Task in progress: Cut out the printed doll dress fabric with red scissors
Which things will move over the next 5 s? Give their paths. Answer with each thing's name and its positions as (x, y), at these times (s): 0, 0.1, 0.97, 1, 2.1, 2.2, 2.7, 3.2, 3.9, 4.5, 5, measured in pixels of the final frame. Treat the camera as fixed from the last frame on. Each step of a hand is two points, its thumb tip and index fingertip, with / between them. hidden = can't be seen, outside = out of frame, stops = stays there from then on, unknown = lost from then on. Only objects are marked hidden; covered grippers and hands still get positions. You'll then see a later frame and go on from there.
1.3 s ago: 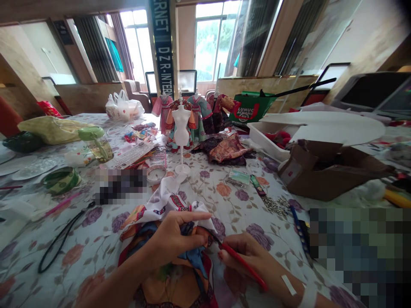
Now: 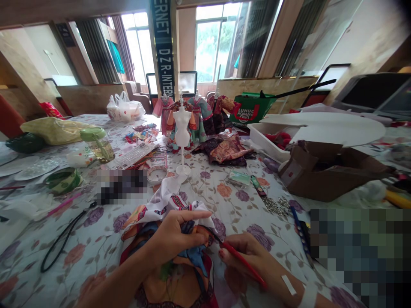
red-handled scissors: (233, 252) (236, 250) (249, 225) (250, 225) (247, 224) (245, 226) (238, 233) (236, 237) (229, 240) stops
printed doll dress fabric: (178, 264) (178, 261) (181, 257) (182, 256) (177, 232) (177, 238) (180, 245) (181, 248) (183, 252) (183, 258) (182, 259)
left hand: (209, 238)/(211, 214) (207, 233)/(207, 209) (184, 220)/(198, 188) (181, 221)/(197, 189) (184, 186)/(186, 174) (189, 188)/(191, 179) (190, 183)/(191, 169) (197, 196)/(198, 186) (197, 199)/(200, 202) (200, 207)/(205, 208) (204, 211)/(206, 211)
right hand: (216, 250)/(232, 269) (218, 249)/(237, 267) (236, 219)/(249, 241) (237, 218)/(249, 240) (233, 219)/(247, 237) (230, 222)/(245, 239) (225, 230)/(239, 244) (224, 234)/(244, 246) (222, 238)/(242, 248) stops

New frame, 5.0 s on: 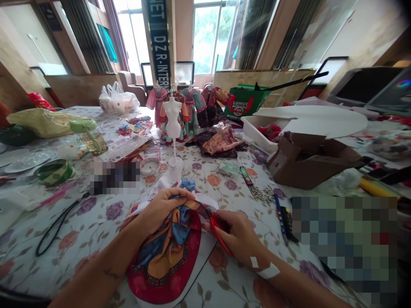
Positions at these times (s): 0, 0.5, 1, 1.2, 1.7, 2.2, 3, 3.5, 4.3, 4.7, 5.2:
left hand: (191, 198)/(193, 198) (192, 201)/(196, 191) (196, 203)/(197, 194) (197, 205)/(197, 194) (196, 209)/(198, 197) (196, 212)/(200, 199) (198, 211)/(200, 195) (199, 211)/(199, 195) (198, 207)/(198, 192) stops
right hand: (205, 223)/(225, 231) (204, 226)/(225, 234) (203, 226)/(223, 235) (203, 227)/(223, 237) (204, 231)/(218, 246) (203, 236)/(218, 243) (202, 231)/(217, 241) (201, 228)/(215, 242) (202, 224)/(219, 241) stops

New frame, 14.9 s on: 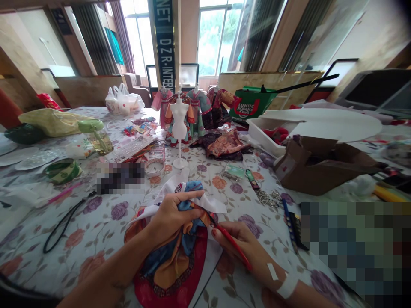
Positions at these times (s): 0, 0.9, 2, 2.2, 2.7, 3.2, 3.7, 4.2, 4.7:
left hand: (205, 211)/(204, 192) (204, 209)/(201, 190) (204, 210)/(202, 190) (205, 211)/(203, 191) (205, 211)/(204, 192) (197, 204)/(199, 188) (193, 196)/(195, 192) (200, 206)/(197, 190) (201, 209)/(200, 190)

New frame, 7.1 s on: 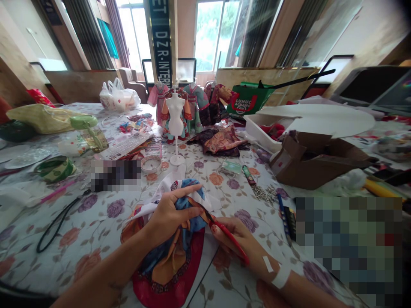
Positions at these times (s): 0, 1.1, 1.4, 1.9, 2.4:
red-handled scissors: (221, 228) (199, 198) (213, 210) (231, 207) (231, 214)
printed doll dress fabric: (172, 245) (178, 236) (182, 242) (181, 254) (178, 240)
left hand: (204, 210)/(201, 185) (187, 185)/(188, 185) (199, 197)/(200, 194) (211, 241)/(217, 213) (194, 205)/(198, 194)
right hand: (207, 229)/(220, 245) (227, 208)/(226, 201) (216, 218)/(210, 204) (214, 216)/(219, 203) (214, 214)/(223, 212)

